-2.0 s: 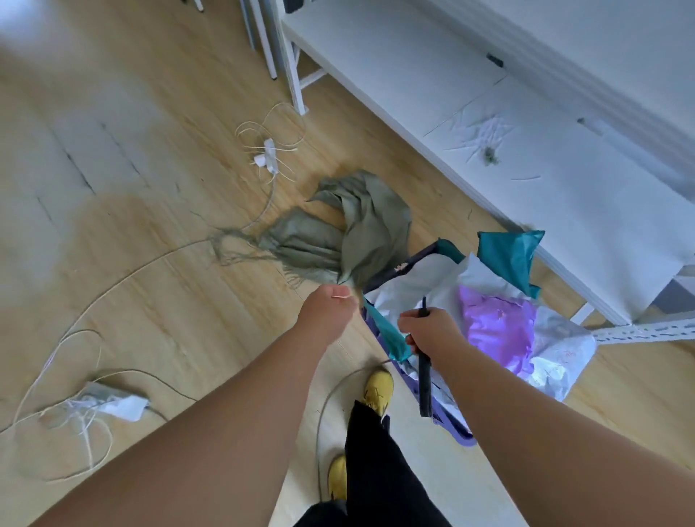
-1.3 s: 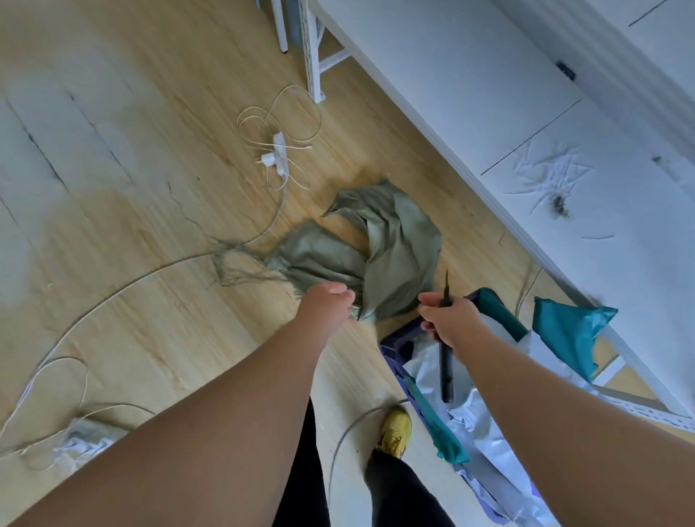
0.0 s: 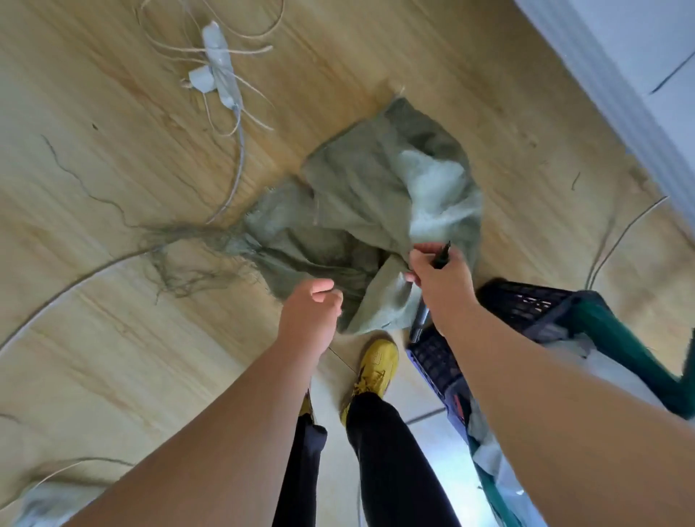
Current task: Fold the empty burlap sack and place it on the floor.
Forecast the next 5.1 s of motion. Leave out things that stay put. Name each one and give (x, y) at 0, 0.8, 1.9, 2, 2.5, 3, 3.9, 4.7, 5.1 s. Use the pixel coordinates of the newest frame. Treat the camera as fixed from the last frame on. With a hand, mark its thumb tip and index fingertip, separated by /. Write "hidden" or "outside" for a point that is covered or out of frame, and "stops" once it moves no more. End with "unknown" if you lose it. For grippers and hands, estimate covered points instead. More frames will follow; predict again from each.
green woven sack: (369, 212) (669, 319) hidden hidden hidden hidden hidden hidden hidden

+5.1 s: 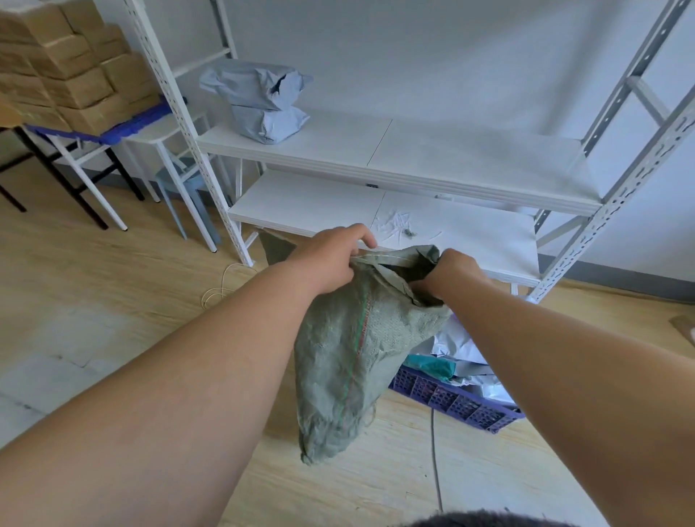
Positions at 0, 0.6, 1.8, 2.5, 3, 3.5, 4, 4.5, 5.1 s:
green woven sack: (353, 337) (345, 329) (380, 305) (380, 302) (366, 299) (387, 290) (379, 276) (361, 292) (371, 305)
black utility knife: (422, 226) (451, 224) (456, 232) (466, 226) (431, 226) (443, 203) (400, 202) (418, 211) (444, 300)
left hand: (343, 266)/(374, 246) (284, 244)/(292, 237) (337, 200)/(313, 192) (298, 190)/(294, 202) (365, 204)/(376, 189) (376, 249)/(365, 241) (385, 180)/(382, 181) (387, 270)/(374, 249) (325, 220)/(333, 222)
right hand: (421, 285)/(439, 277) (413, 241)/(436, 214) (428, 220)/(419, 208) (433, 199)/(434, 188) (401, 209)/(394, 173) (410, 171)/(408, 151) (370, 224)/(386, 192) (372, 193)/(387, 184) (402, 259)/(425, 271)

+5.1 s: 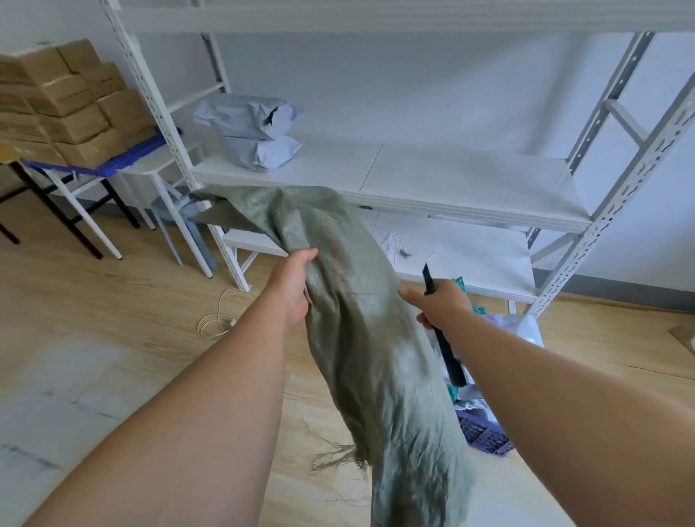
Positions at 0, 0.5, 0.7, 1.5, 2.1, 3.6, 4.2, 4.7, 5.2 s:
green woven sack: (369, 337) (357, 337) (341, 338) (347, 333) (336, 343) (357, 335) (407, 407) (385, 338) (359, 384)
black utility knife: (443, 329) (441, 350) (444, 356) (468, 309) (467, 307) (521, 324) (440, 293) (425, 261) (388, 280)
left hand: (320, 253)/(328, 256) (294, 258)/(294, 267) (284, 262)/(274, 266) (292, 280)/(257, 285) (254, 275)/(241, 279) (260, 255)/(262, 256) (434, 379)/(389, 325) (363, 330)/(360, 328) (380, 293)/(382, 287)
right hand: (398, 288)/(422, 300) (403, 308)/(417, 317) (399, 315)/(412, 323) (439, 268)/(454, 277) (435, 276)/(449, 280) (467, 296)/(484, 293) (429, 253)/(421, 260) (391, 210)/(403, 213) (361, 319)/(367, 265)

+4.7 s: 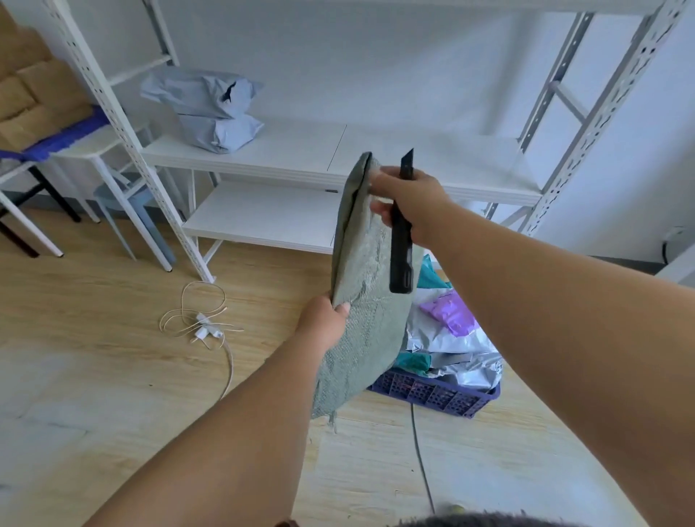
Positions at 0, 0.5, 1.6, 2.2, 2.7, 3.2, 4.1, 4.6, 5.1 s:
green woven sack: (367, 304) (345, 350) (509, 278) outside outside outside outside outside outside
black utility knife: (403, 226) (367, 248) (579, 302) outside outside outside outside outside outside
left hand: (344, 300)/(341, 300) (360, 260)/(361, 256) (492, 222)/(489, 215) outside/(654, 270) outside outside (656, 197)/(631, 201) outside/(666, 196) (673, 179)/(637, 187)
right hand: (369, 175)/(379, 179) (343, 287)/(344, 236) (525, 273)/(538, 264) (684, 253)/outside outside outside outside outside outside

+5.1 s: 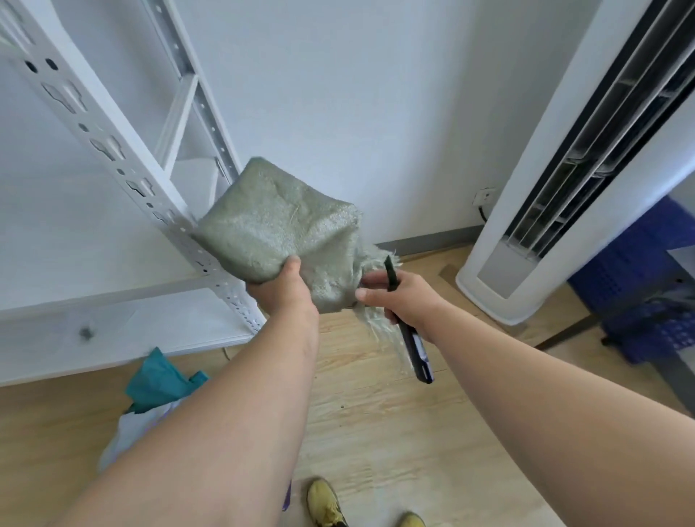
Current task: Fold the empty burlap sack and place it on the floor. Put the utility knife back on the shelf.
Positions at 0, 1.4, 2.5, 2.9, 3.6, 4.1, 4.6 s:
green woven sack: (293, 237) (339, 240) (313, 337) (315, 357) stops
black utility knife: (407, 324) (385, 274) (339, 347) (345, 361) (330, 315) (300, 266) (273, 234)
left hand: (296, 255)/(270, 267) (337, 266)/(328, 282) (318, 367)/(314, 354) (324, 359)/(324, 356) (332, 322)/(338, 325) (295, 247)/(311, 269) (272, 233)/(281, 237)
right hand: (353, 294)/(363, 287) (352, 254)/(363, 262) (335, 350)/(334, 341) (326, 353)/(329, 349) (322, 300)/(319, 313) (301, 251)/(291, 263) (274, 214)/(262, 231)

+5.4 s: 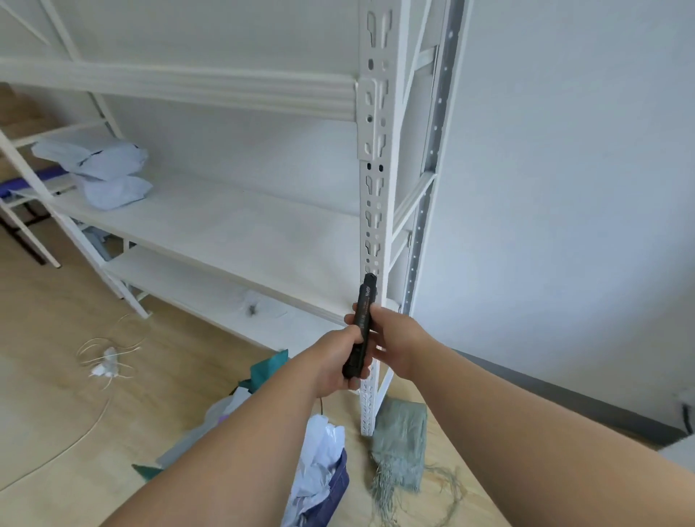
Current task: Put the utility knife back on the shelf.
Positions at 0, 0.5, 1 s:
black utility knife: (359, 326) (318, 295) (333, 288)
left hand: (360, 342)/(373, 351) (316, 304)/(314, 302) (325, 312)/(328, 300)
right hand: (370, 311)/(353, 313) (318, 285)/(313, 289) (321, 292)/(324, 300)

